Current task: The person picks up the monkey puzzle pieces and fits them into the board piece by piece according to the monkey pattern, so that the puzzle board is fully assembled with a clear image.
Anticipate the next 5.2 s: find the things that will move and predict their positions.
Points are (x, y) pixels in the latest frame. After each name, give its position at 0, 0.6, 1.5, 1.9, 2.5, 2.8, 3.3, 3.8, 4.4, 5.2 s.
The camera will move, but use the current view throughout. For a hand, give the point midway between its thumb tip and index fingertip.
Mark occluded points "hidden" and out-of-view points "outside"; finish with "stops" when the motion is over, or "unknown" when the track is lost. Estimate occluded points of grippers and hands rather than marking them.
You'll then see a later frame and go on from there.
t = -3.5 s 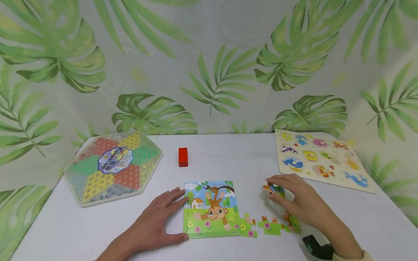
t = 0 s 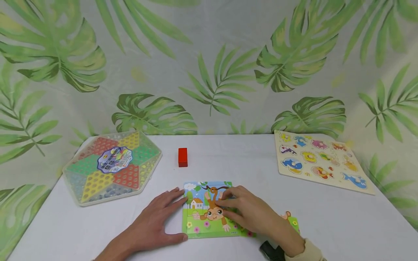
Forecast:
green jigsaw piece with yellow and pink flowers: (246, 231) (246, 231) (246, 231) (246, 226) (248, 223) (248, 219) (248, 214) (247, 214) (248, 213) (240, 206)
right hand: (222, 208) (229, 209) (239, 217) (239, 219) (242, 217) (243, 213) (245, 210) (245, 215) (247, 214) (239, 205)

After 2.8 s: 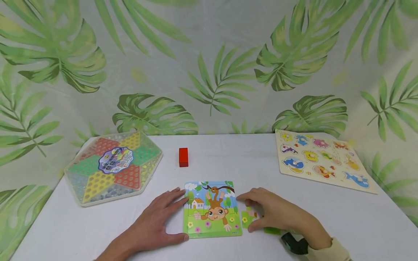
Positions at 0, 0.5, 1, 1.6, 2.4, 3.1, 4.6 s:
green jigsaw piece with yellow and pink flowers: (249, 219) (249, 214) (248, 214) (249, 213) (241, 206) (233, 200) (202, 215)
right hand: (244, 212) (245, 210) (246, 214) (247, 214) (240, 205) (233, 199) (204, 213)

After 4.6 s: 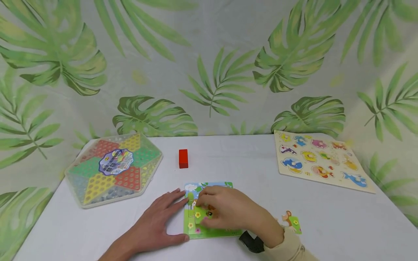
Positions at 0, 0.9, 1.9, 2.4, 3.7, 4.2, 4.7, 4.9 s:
green jigsaw piece with yellow and pink flowers: (202, 215) (196, 224) stops
right hand: (204, 213) (197, 224) (195, 225) (197, 229) (197, 226) stops

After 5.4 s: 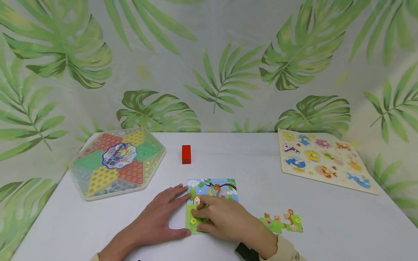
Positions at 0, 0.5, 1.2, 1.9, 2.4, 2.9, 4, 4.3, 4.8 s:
right hand: (197, 222) (197, 220) (211, 222) (239, 217) (254, 214) (261, 217) (265, 216) stops

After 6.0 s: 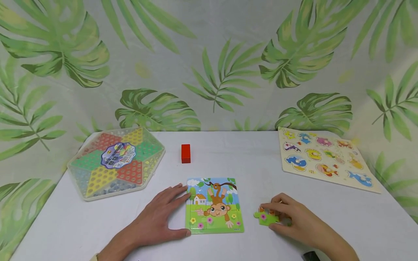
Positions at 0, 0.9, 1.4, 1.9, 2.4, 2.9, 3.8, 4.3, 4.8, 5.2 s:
green jigsaw piece with one pink flower: (267, 217) (265, 216) (264, 214) (252, 211) (241, 209) (231, 212) (217, 220) (216, 221) stops
right hand: (266, 216) (265, 215) (263, 213) (253, 209) (242, 208) (232, 211) (218, 219) (215, 220) stops

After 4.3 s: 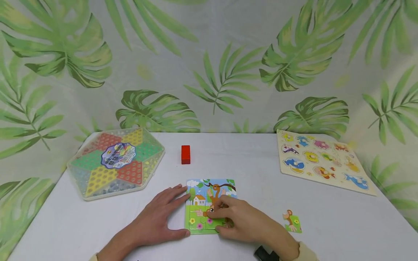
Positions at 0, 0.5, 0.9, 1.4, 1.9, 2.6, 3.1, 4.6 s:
right hand: (214, 220) (215, 221) (214, 221) (214, 221) (222, 220) (247, 216) (261, 212) (286, 214)

